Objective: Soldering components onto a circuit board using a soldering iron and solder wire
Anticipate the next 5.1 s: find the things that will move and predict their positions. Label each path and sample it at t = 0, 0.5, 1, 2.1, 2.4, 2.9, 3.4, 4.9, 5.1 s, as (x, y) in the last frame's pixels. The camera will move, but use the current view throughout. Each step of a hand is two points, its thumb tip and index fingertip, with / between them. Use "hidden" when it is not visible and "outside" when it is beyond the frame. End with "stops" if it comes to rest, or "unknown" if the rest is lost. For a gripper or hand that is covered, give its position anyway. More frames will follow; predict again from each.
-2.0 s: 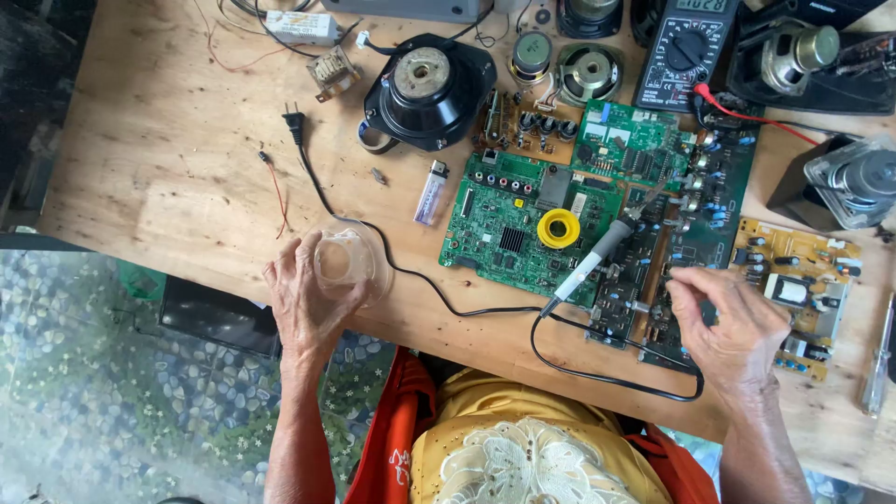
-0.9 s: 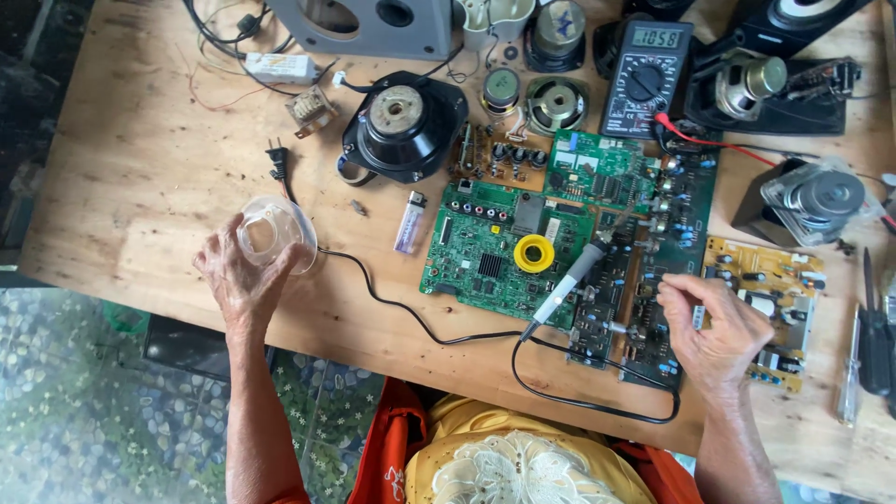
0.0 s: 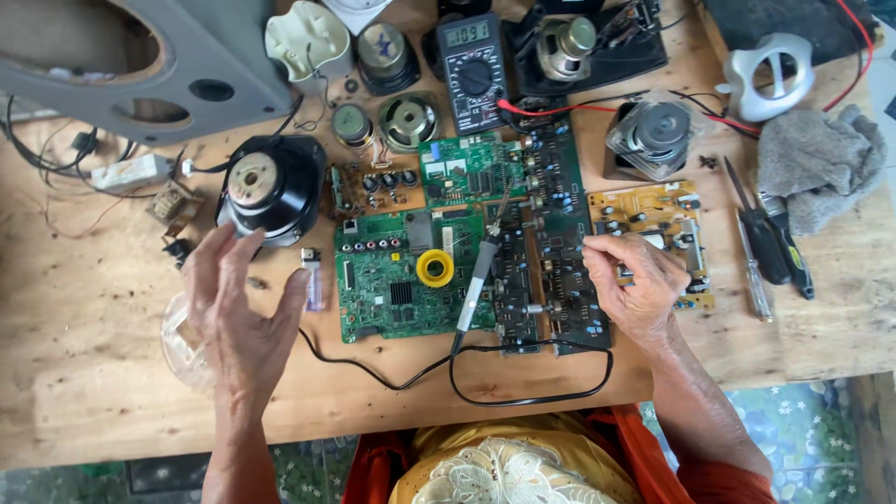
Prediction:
small grey speaker housing: (357, 11) (357, 11) outside (346, 4) (100, 190) (73, 258) (104, 258) stops
left hand: (299, 267)/(261, 231) (289, 43)/(267, 7) outside outside/(224, 19) (22, 217)/(30, 246) (26, 297)/(35, 299) (31, 271)/outside unknown
right hand: (589, 244)/(589, 242) (584, 242)/(583, 241) (578, 247)/(579, 246) (567, 252)/(567, 250) (567, 241)/(570, 243) (566, 240)/(568, 239) (565, 243)/(570, 242) (562, 256)/(564, 252) (569, 257)/(570, 253)

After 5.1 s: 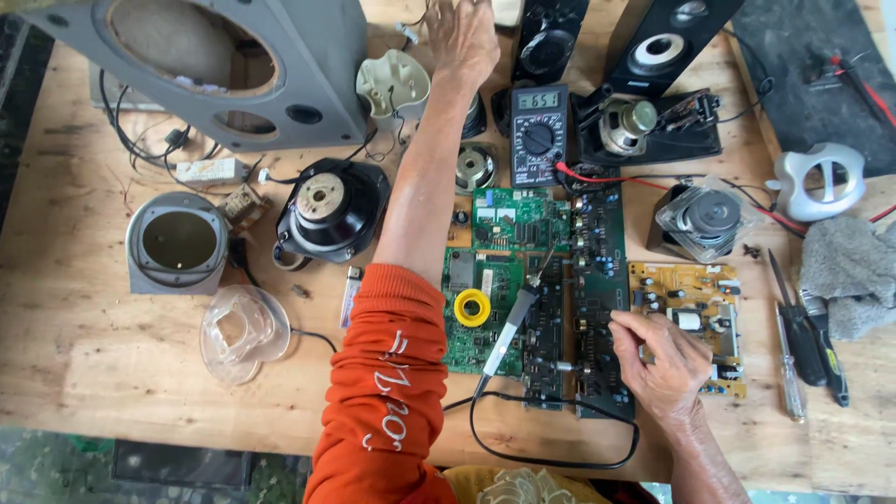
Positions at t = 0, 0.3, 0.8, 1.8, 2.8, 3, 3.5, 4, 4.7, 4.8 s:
white cone-shaped speaker part: (505, 11) (505, 11) outside outside (123, 338) (128, 340) (144, 343) (153, 342) stops
left hand: (487, 43)/(481, 11) (488, 49)/(485, 3) (479, 27)/outside (456, 18)/outside (147, 392)/(119, 374) (149, 394)/(126, 371) (154, 370)/(134, 361) (414, 366)/(406, 354) (473, 359)/(471, 350) (470, 355)/(469, 345)
right hand: (615, 319)/(616, 315) (617, 318)/(618, 313) (605, 312)/(608, 304) (600, 319)/(603, 312) (603, 302)/(607, 305) (602, 302)/(608, 306) (605, 302)/(610, 305) (611, 302)/(615, 305) (595, 310)/(598, 307) (583, 314)/(582, 306)

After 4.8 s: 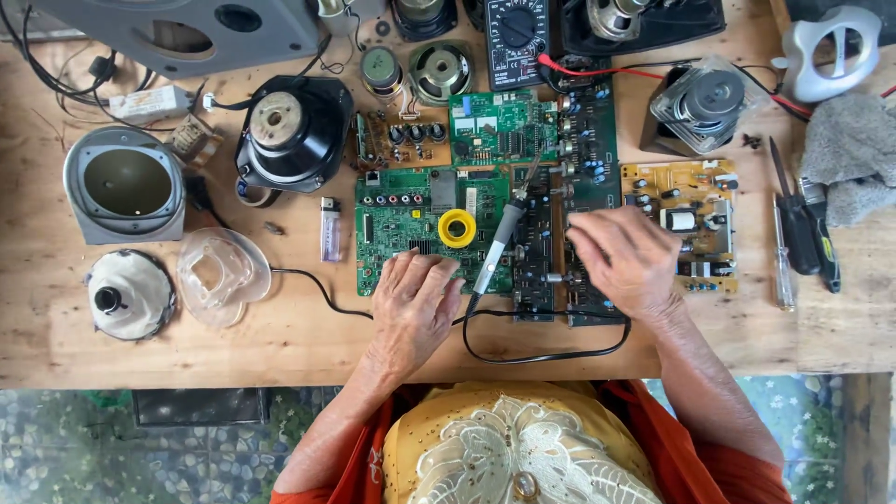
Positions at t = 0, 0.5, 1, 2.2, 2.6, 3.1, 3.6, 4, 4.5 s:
yellow solder wire spool: (456, 228) (456, 228) (457, 230) (460, 263) (452, 266) (436, 273) (398, 274) (406, 255) (404, 205)
grey and white soldering iron: (498, 245) (495, 257) (509, 261) (553, 252) (531, 236) (560, 214) (626, 189) (618, 157) (593, 143)
left hand: (458, 276)/(455, 267) (441, 256)/(437, 235) (454, 249)/(453, 232) (479, 280)/(463, 274) (469, 285)/(452, 276) (452, 287)/(433, 279) (421, 282)/(401, 280) (425, 263)/(408, 263) (422, 212)/(406, 210)
right hand: (574, 224)/(573, 215) (498, 228)/(494, 224) (517, 239)/(518, 227) (504, 211)/(492, 194) (483, 209)/(483, 206) (510, 184)/(513, 182) (588, 167)/(551, 162) (560, 153)/(558, 133) (527, 133)/(538, 113)

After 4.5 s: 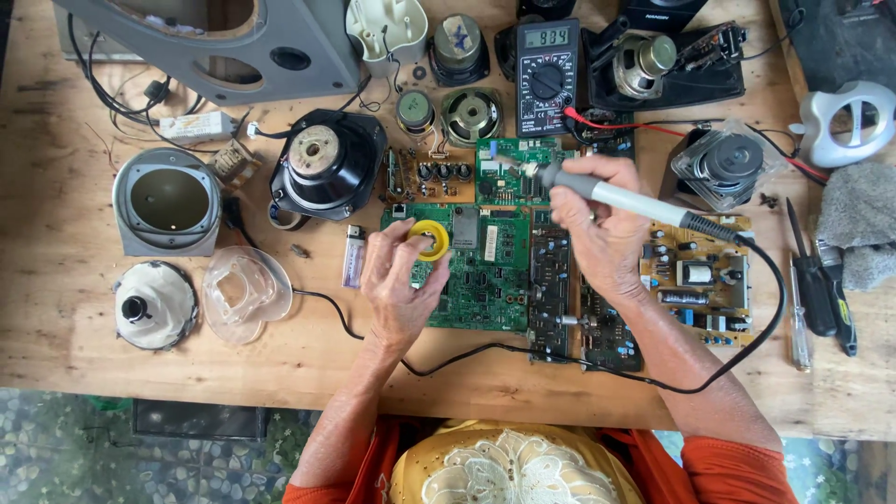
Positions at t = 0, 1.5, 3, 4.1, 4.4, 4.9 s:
yellow solder wire spool: (428, 239) (437, 225) stops
grey and white soldering iron: (616, 196) (538, 208) (536, 213) (538, 231) (544, 224) (537, 222)
left hand: (446, 248)/(431, 246) (452, 235)/(433, 220) (455, 237)/(434, 223) (453, 237)/(441, 226) stops
right hand: (554, 184)/(566, 166) (498, 200)/(505, 184) (503, 205)/(502, 188) (507, 217)/(506, 202) (512, 214)/(513, 197) (507, 211)/(506, 194)

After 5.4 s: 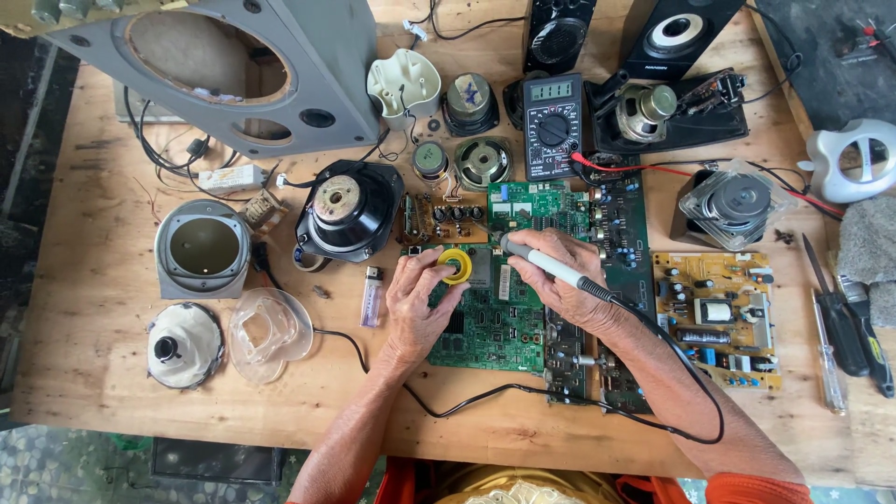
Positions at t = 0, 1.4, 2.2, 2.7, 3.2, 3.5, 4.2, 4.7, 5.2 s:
grey and white soldering iron: (543, 262) (537, 268) (540, 284) (544, 290) (539, 289) (539, 288) (531, 292) (522, 300) (524, 298)
right hand: (514, 253)/(511, 236) (507, 256)/(503, 241) (505, 268)/(505, 254) (505, 267)/(507, 259) (509, 267)/(508, 258) (509, 267)/(508, 259) (501, 274)/(501, 265) stops

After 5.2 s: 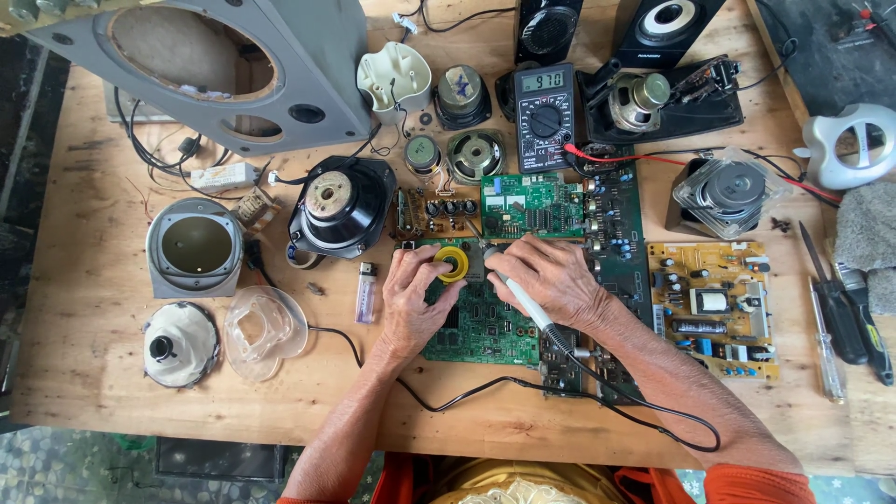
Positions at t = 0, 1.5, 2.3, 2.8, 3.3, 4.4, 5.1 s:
yellow solder wire spool: (451, 263) (452, 263) (453, 262) (454, 262) (453, 263) (451, 262) (430, 262)
left hand: (461, 273)/(447, 269) (463, 272)/(451, 268) (465, 272)/(453, 268) (465, 271)/(453, 267) (464, 272)/(452, 267) (464, 271)/(450, 267) (442, 272)/(429, 265)

